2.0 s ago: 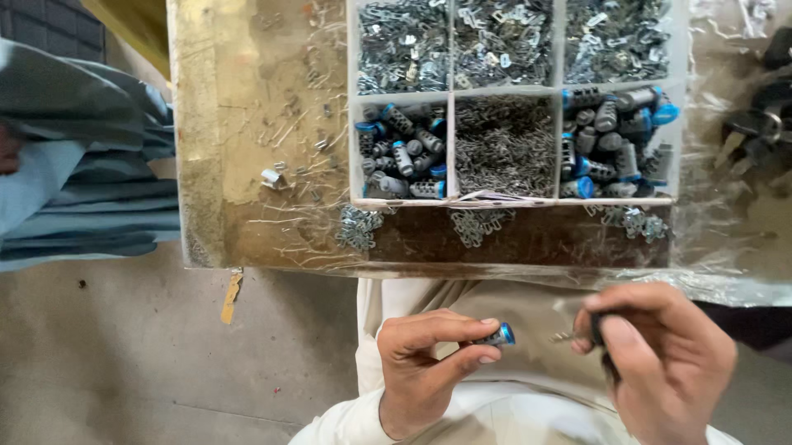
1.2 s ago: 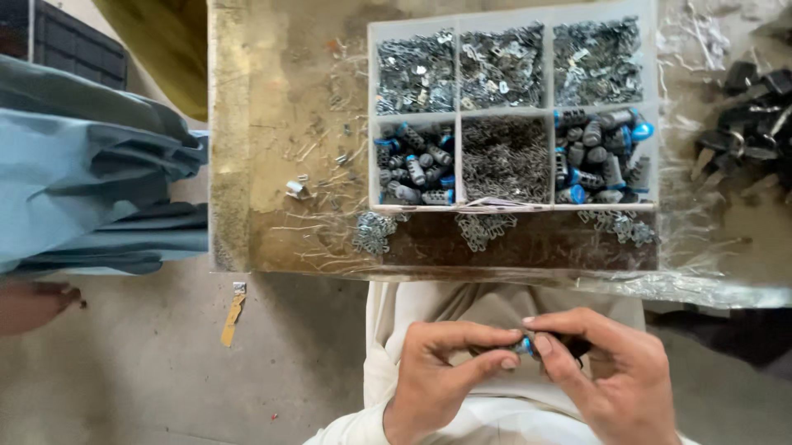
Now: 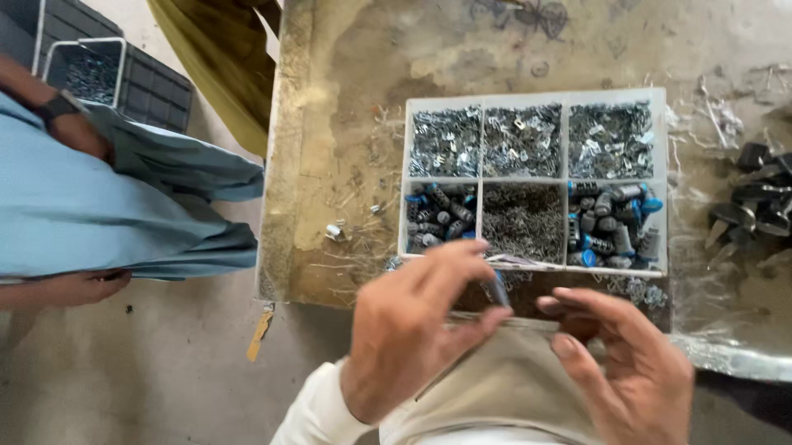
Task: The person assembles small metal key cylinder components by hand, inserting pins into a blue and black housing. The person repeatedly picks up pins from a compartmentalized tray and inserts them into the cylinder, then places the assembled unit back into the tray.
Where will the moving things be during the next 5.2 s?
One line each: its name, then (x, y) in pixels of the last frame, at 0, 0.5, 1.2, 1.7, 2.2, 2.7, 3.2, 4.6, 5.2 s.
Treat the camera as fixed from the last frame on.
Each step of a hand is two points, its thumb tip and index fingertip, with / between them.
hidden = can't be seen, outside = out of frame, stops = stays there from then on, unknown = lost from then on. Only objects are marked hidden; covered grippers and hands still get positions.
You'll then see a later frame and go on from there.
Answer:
grey lock cylinder with blue cap: (497, 289) (534, 318) (537, 192) (535, 200) (536, 200) (535, 203) (531, 202) (533, 207) (533, 210)
left hand: (507, 312)/(484, 273) (530, 342)/(526, 290) (534, 218)/(550, 165) (529, 230)/(550, 176) (526, 232)/(549, 177) (527, 235)/(553, 181) (523, 231)/(549, 180) (522, 237)/(550, 185) (523, 238)/(547, 186)
right hand: (562, 339)/(572, 294) (553, 322)/(553, 299) (558, 231)/(564, 208) (564, 231)/(564, 208) (569, 233)/(571, 213) (561, 236)/(570, 212) (565, 240)/(573, 220) (562, 231)/(574, 211) (568, 235)/(577, 225)

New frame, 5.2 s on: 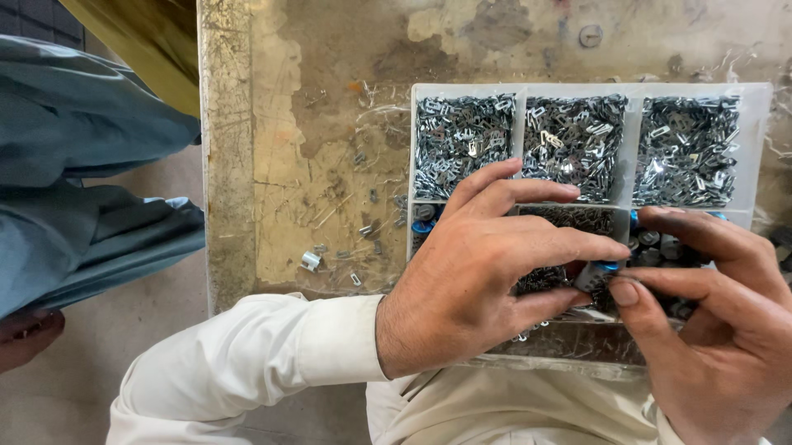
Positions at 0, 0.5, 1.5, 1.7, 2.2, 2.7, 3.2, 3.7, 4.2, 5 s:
grey lock cylinder with blue cap: (595, 276) (596, 277) (604, 257) (594, 258) (601, 257) (598, 261) (595, 248) (599, 256) stops
left hand: (576, 305)/(622, 253) (579, 309)/(623, 251) (576, 290)/(623, 235) (573, 294)/(606, 238) (580, 293)/(603, 231) (586, 298)/(611, 233) (590, 280)/(610, 227) (590, 289)/(615, 230) (588, 303)/(613, 238) (587, 297)/(615, 234)
right hand: (615, 281)/(629, 271) (620, 283)/(633, 266) (599, 276)/(613, 264) (593, 277)/(604, 254) (610, 277)/(625, 254) (618, 262)/(630, 259) (612, 266)/(614, 242) (614, 266)/(632, 250) (629, 260)/(643, 264) (623, 263)/(636, 263)

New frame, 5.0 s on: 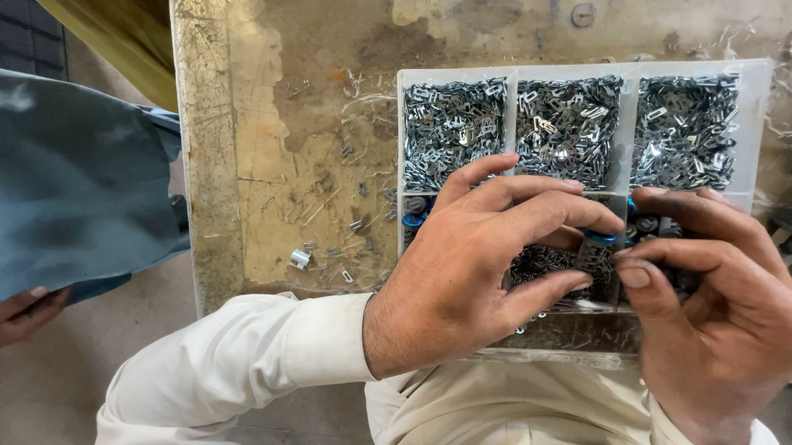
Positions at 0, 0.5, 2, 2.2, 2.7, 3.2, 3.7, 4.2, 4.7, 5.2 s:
grey lock cylinder with blue cap: (595, 253) (593, 254) (591, 257) (591, 255) (582, 236) (585, 252) (590, 242) (564, 349) (562, 420) (553, 413)
bunch of black-headed keys: hidden hidden hidden hidden hidden hidden hidden hidden outside (781, 313)
left hand: (581, 291)/(608, 226) (585, 292)/(609, 220) (579, 298)/(606, 229) (579, 296)/(606, 226) (573, 268)/(603, 205) (574, 288)/(604, 225) (572, 276)/(609, 217) (545, 383)/(556, 335) outside/(561, 393) outside/(552, 385)
right hand: (617, 255)/(631, 254) (608, 259)/(626, 258) (610, 266)/(623, 260) (605, 265)/(618, 263) (585, 271)/(596, 242) (608, 261)/(620, 253) (615, 253)/(624, 242) (779, 214)/outside outside (692, 252)/(713, 228)

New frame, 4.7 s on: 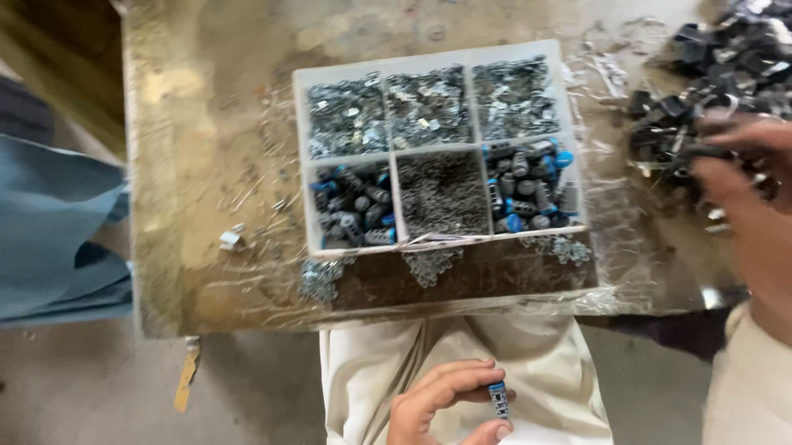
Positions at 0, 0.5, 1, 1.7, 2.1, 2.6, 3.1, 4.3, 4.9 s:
grey lock cylinder with blue cap: (499, 398) (488, 391) (467, 380) (331, 346) (337, 337) (445, 354) (463, 364) (441, 351) (462, 355)
bunch of black-headed keys: (703, 151) (543, 206) (521, 227) stops
left hand: (506, 424)/(496, 374) (495, 418)/(486, 367) (472, 405)/(465, 358) (343, 363)/(323, 326) (348, 359)/(328, 321) (451, 378)/(437, 332) (467, 387)/(459, 336) (448, 376)/(438, 330) (468, 383)/(459, 332)
right hand: (704, 158)/(706, 138) (532, 208)/(536, 185) (552, 253)/(552, 233) (364, 343)/(336, 303) (379, 333)/(361, 305) (466, 358)/(467, 334) (480, 363)/(481, 348) (481, 316)/(479, 294) (480, 361)/(485, 345)

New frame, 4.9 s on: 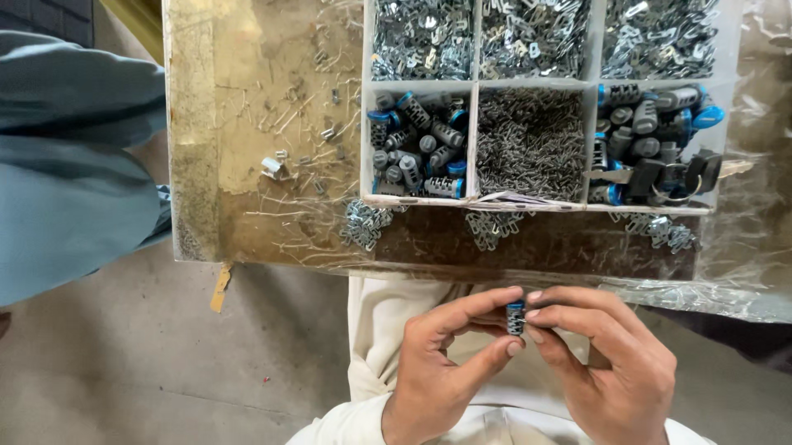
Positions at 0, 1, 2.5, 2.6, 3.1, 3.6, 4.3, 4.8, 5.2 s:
grey lock cylinder with blue cap: (515, 318) (519, 316) (509, 313) (501, 308) (499, 303) (510, 313) (408, 290) stops
left hand: (518, 348)/(514, 291) (524, 348)/(517, 295) (513, 343)/(507, 286) (507, 338)/(502, 283) (508, 331)/(498, 278) (514, 340)/(508, 283) (419, 314)/(403, 266) (411, 310)/(398, 262) (412, 312)/(399, 263)
right hand: (534, 326)/(544, 310) (624, 264)/(635, 234) (547, 306)/(544, 282) (555, 278)/(555, 248) (536, 308)/(549, 289) (533, 325)/(537, 307) (430, 258)/(404, 216) (431, 276)/(407, 239) (418, 263)/(415, 236)

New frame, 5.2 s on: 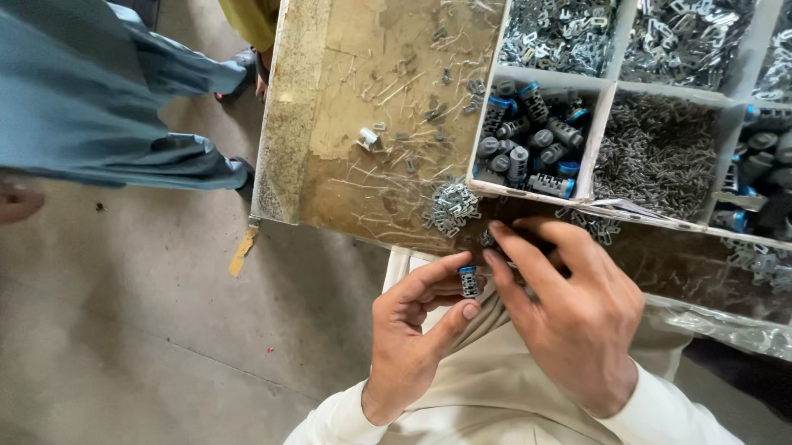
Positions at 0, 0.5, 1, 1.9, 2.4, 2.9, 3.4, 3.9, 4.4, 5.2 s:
grey lock cylinder with blue cap: (469, 282) (471, 281) (474, 281) (550, 317) (565, 320) (574, 325) (579, 325) (585, 328) (589, 330) (586, 338)
left hand: (475, 308)/(466, 257) (476, 307)/(467, 255) (481, 308)/(471, 256) (553, 346)/(549, 286) (563, 350)/(566, 289) (577, 359)/(574, 300) (582, 360)/(579, 302) (588, 360)/(585, 304) (591, 357)/(591, 300) (579, 362)/(588, 316)
right hand: (497, 259)/(503, 230) (519, 249)/(520, 214) (539, 250)/(547, 220) (568, 323)/(585, 304) (574, 337)/(583, 322) (723, 311)/(739, 286) (704, 298)/(725, 271) (676, 323)/(697, 313) (598, 349)/(609, 332) (603, 349)/(617, 320)

